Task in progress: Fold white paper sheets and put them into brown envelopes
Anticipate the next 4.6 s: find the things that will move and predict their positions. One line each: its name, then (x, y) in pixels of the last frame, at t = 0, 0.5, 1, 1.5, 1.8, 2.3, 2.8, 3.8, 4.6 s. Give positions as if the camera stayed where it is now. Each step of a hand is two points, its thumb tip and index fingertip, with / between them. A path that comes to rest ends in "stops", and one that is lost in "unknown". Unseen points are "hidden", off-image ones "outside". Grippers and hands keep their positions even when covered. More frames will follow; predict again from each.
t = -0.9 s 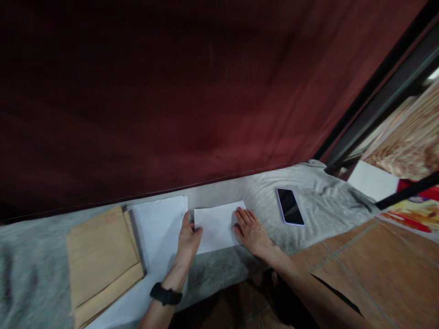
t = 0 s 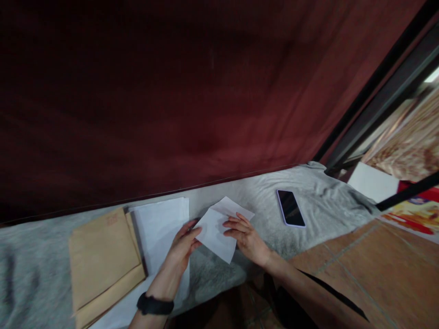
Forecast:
folded white paper sheet: (224, 228) (230, 238) (229, 230) (231, 227) (231, 225) (230, 221) (230, 220) (228, 221) (227, 203)
left hand: (201, 228)/(197, 222) (208, 245)/(204, 232) (205, 254)/(211, 237) (214, 247)/(217, 248) (216, 233)/(215, 237) (212, 222)/(212, 226) (213, 219)/(211, 222) (214, 217)/(209, 217) (201, 211)/(195, 198)
right hand: (235, 235)/(222, 237) (233, 268)/(220, 254) (246, 247)/(228, 243) (246, 251)/(238, 247) (249, 229)/(248, 236) (247, 218)/(248, 223) (246, 217)/(249, 218) (232, 227)/(235, 211) (241, 203)/(237, 202)

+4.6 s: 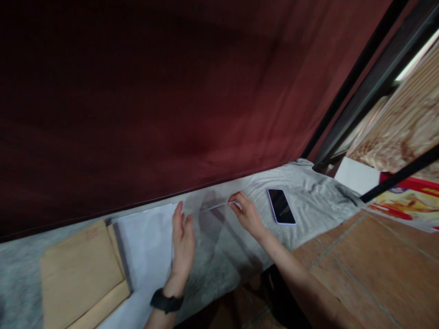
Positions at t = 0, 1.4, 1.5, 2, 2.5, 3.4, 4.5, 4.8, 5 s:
folded white paper sheet: (216, 207) (216, 235) (216, 235) (215, 233) (223, 205) (212, 236) stops
left hand: (189, 217)/(182, 204) (209, 242)/(204, 225) (210, 242)/(201, 226) (208, 243)/(195, 228) (209, 231)/(201, 216) unknown
right hand: (230, 205)/(226, 205) (222, 233)/(222, 216) (224, 233)/(225, 215) (230, 223)/(229, 213) (235, 204)/(233, 206) (225, 223)/(218, 216) (224, 237)/(221, 220) (228, 234)/(227, 217) (223, 241)/(221, 222)

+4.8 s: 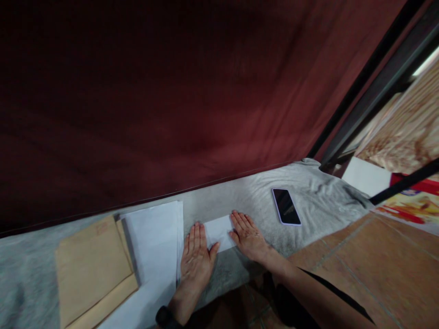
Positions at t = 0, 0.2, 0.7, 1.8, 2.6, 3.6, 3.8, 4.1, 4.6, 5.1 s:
folded white paper sheet: (219, 234) (217, 236) (214, 237) (219, 235) (217, 234) (221, 233) (222, 230) (225, 217) (222, 241) (220, 241)
left hand: (215, 244)/(201, 227) (206, 238)/(202, 225) (203, 227)/(202, 229) unknown
right hand: (232, 233)/(231, 216) (227, 240)/(225, 221) (216, 265)/(215, 230) (238, 226)/(235, 224) (225, 237)/(222, 220) (236, 226)/(235, 226) (235, 220)/(234, 223) (227, 231)/(224, 230) (232, 223)/(225, 214) (218, 252)/(215, 231)

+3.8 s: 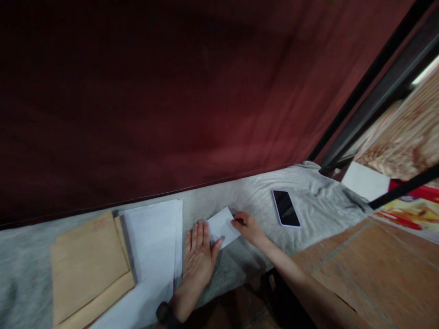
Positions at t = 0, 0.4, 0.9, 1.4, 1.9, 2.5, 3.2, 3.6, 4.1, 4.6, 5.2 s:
folded white paper sheet: (222, 229) (225, 216) (221, 240) (219, 241) (217, 241) (219, 238) (222, 238) (224, 238) (221, 240) (219, 240) (219, 225)
left hand: (219, 240)/(206, 224) (209, 224)/(212, 217) (207, 233)/(208, 227) (202, 236)/(200, 224) (204, 239)/(205, 223) (231, 253)/(218, 229) (227, 252)/(217, 229) (222, 250)/(209, 230) (220, 262)/(207, 236) (213, 260)/(211, 235) (203, 238)/(208, 233)
right hand: (235, 220)/(234, 223) (227, 230)/(223, 229) (231, 223)/(225, 214) (216, 252)/(214, 231) (220, 249)/(217, 229) (225, 248)/(218, 231) (231, 242)/(230, 224) (234, 242)/(235, 222) (239, 230)/(233, 220) (230, 262)/(223, 234) (235, 220)/(227, 214)

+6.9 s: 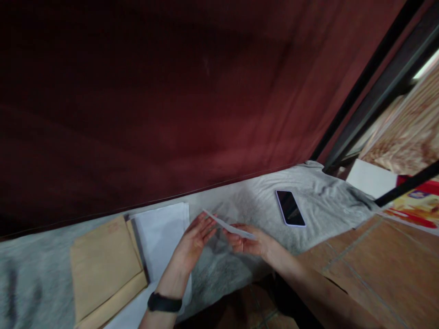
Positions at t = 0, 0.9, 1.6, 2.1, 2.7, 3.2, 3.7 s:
folded white paper sheet: (229, 227) (218, 222) (225, 227) stops
left hand: (204, 218)/(207, 215) (204, 224)/(199, 223) (207, 237)/(207, 242) (205, 237)/(208, 237) (231, 252)/(220, 230) (225, 258)/(210, 236) (243, 263)/(235, 236)
right hand: (229, 229)/(227, 234) (233, 225)/(235, 225) (241, 215)/(238, 208) (221, 244)/(216, 229) (230, 241)/(220, 227) (242, 236)/(237, 220) (241, 235)/(238, 220)

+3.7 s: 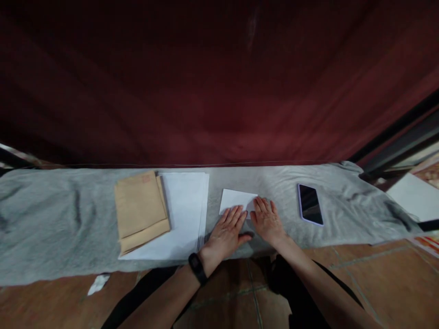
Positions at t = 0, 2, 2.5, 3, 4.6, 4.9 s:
folded white paper sheet: (239, 204) (239, 208) (240, 206) (249, 219) stops
brown envelope: (139, 205) (141, 204) (165, 193) (190, 183) (216, 209) (216, 209)
stack of brown envelopes: (144, 231) (144, 231) (144, 231) (144, 231) (136, 213) (130, 212)
left hand: (251, 237)/(247, 213) (149, 201)/(123, 201) unknown
right hand: (253, 214)/(253, 201) (254, 204)/(251, 203) (256, 202)/(253, 201) (255, 196)/(252, 194) (242, 202)/(238, 201) (242, 203)/(239, 201)

